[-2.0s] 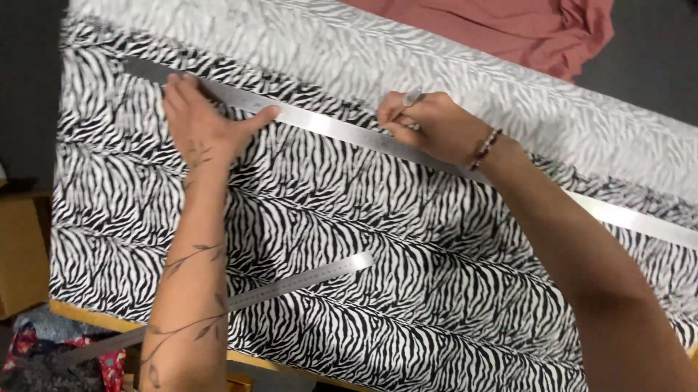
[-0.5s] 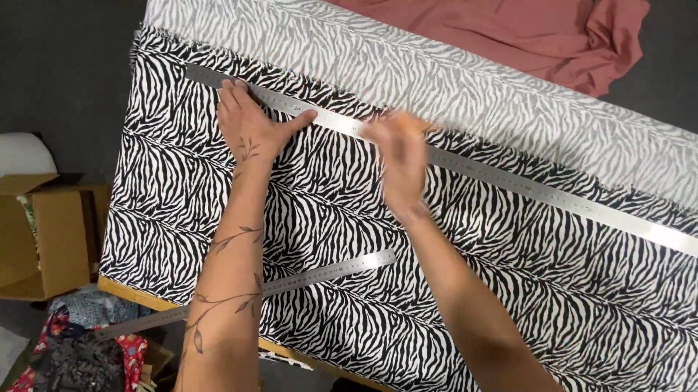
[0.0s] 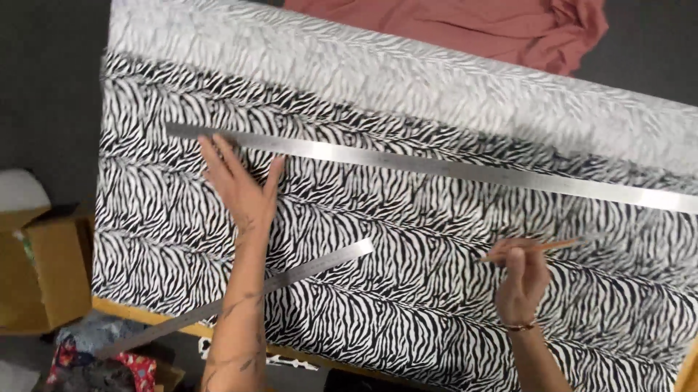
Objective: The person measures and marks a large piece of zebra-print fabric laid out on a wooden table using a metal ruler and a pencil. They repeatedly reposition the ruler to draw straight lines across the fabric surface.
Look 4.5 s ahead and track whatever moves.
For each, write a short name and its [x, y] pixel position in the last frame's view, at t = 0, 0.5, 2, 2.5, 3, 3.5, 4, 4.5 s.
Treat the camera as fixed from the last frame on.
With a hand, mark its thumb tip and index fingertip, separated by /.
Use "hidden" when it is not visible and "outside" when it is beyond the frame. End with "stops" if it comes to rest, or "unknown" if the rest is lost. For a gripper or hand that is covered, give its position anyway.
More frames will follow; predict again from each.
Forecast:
long steel ruler: [436, 167] [469, 168] stops
orange pencil: [534, 248] [470, 263] [517, 318] stops
small grey pin box tray: hidden hidden outside outside outside [691, 390] outside outside
translucent pin box cover with black label: hidden hidden outside outside outside outside [661, 370] [661, 370]
left hand: [281, 159]/[215, 136] [341, 191]/[295, 157] outside/[655, 389] outside outside [663, 388]/[671, 368] outside outside/[624, 389]
right hand: [515, 249]/[501, 251] [455, 284]/[461, 275] outside outside outside outside outside outside

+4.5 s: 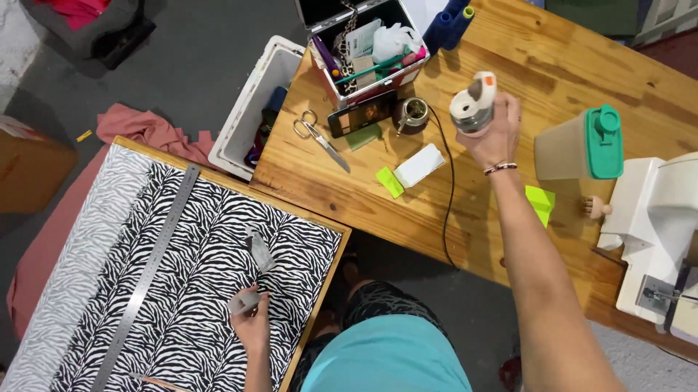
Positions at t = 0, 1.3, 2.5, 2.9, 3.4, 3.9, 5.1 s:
pink thermos with flip lid: [476, 113] [491, 114] [493, 111] [494, 110] [481, 113] [487, 107] [504, 113]
right hand: [457, 128]/[487, 94] [463, 119]/[446, 87] [463, 121]/[446, 87] [461, 123]/[446, 87] [449, 121]/[444, 81] [458, 106]/[505, 81] [501, 96]/[524, 106]

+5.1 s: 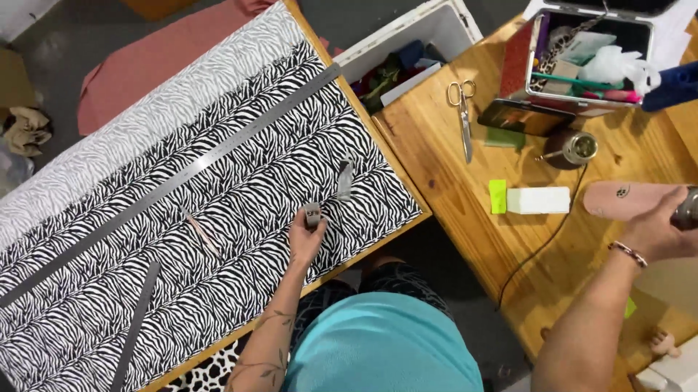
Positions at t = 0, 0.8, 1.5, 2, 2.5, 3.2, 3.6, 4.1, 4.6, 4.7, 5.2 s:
small grey pin box tray: [312, 216] [296, 224] [241, 237] [232, 230] [165, 259] [172, 248] [281, 201] [326, 192] [436, 140] stops
translucent pin box cover with black label: [345, 179] [345, 179] [345, 179] [345, 179] [345, 179] [356, 172] [289, 186] [330, 186] [436, 140] stops
pink thermos with flip lid: [643, 204] [629, 202] stops
left hand: [322, 219]/[316, 209] [289, 232]/[274, 224] [228, 245]/[215, 235] [223, 236]/[217, 227] [170, 261]/[153, 251] [179, 248]/[165, 239] [266, 222]/[261, 204] [313, 213]/[286, 166] [320, 242]/[323, 223] [332, 259]/[339, 238] [336, 273]/[345, 245]
right hand: [688, 188]/outside [302, 213]/[297, 206] [243, 222]/[235, 217] [216, 215]/[206, 217] [237, 204]/[227, 204] [328, 186]/[354, 164] [262, 205]/[271, 180] [308, 201]/[320, 185] [378, 168]/[385, 142] [338, 205]/[331, 179] [357, 224]/[364, 194]

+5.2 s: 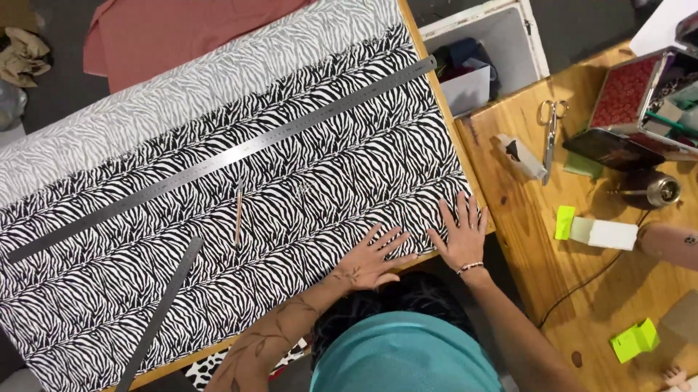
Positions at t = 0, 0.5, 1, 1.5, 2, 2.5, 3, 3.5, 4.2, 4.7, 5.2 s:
left hand: [404, 280]/[419, 254] [424, 160]/[416, 124] [425, 143]/[418, 107] [420, 142]/[417, 108] [394, 121]/[397, 96] [402, 94]/[381, 65] [406, 87]/[381, 58] [404, 90]/[380, 57] [394, 99]/[381, 63] [360, 107]/[370, 79] [327, 106]/[322, 86]
right hand: [426, 231]/[439, 201] [429, 233]/[441, 203] [395, 183]/[391, 174] [318, 183]/[314, 174] [384, 61]/[383, 58] [399, 51]/[398, 50] [397, 53]/[397, 52] [394, 52]/[393, 52] [389, 67]/[387, 59] [318, 193]/[323, 188] [326, 193]/[319, 185]

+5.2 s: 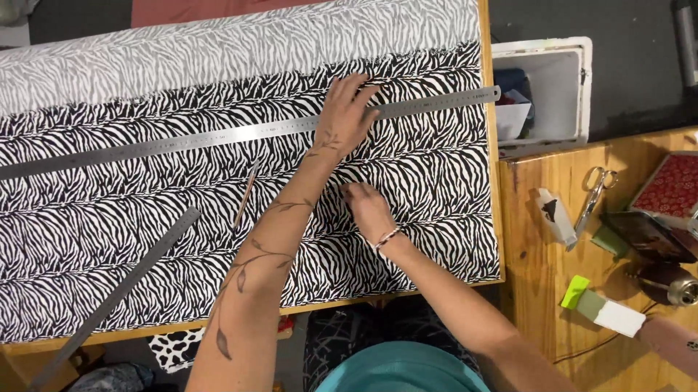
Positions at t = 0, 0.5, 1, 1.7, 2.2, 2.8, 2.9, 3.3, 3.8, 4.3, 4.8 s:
left hand: [379, 111]/[380, 88] [355, 119]/[356, 96] [374, 165]/[377, 167] [369, 300]/[392, 284] [371, 305]/[389, 292] [335, 121]/[337, 100] [334, 119]/[335, 99] [322, 111]/[319, 94] [324, 112]/[317, 93] [325, 117]/[318, 96] [325, 117]/[317, 95]
right hand: [349, 201]/[343, 191] [340, 203]/[345, 203] [369, 235]/[367, 233] [374, 191]/[369, 197] [349, 118]/[351, 124] [360, 99]/[357, 99] [350, 86]/[350, 79] [345, 83]/[342, 82] [351, 91]/[349, 89] stops

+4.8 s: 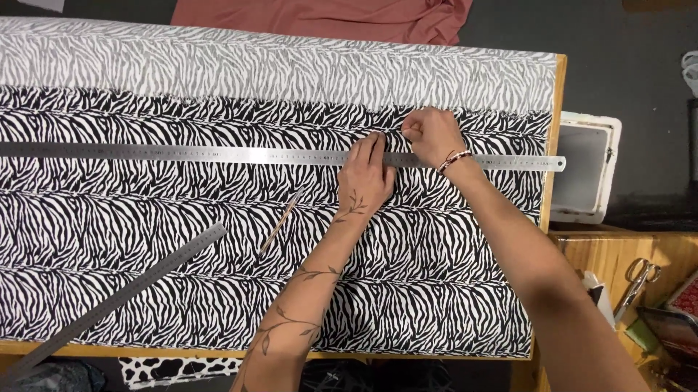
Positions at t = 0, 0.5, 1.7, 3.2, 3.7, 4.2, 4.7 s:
left hand: [386, 162]/[382, 138] [386, 163]/[386, 139] [323, 310]/[331, 285] [291, 172]/[290, 146] [300, 167]/[277, 133] [298, 161]/[268, 132] [295, 162]/[267, 132]
right hand: [408, 135]/[405, 134] [400, 134]/[398, 131] [364, 255]/[361, 251] [305, 160]/[309, 161] [301, 125]/[303, 122] [316, 126]/[320, 124] [316, 130]/[317, 128]

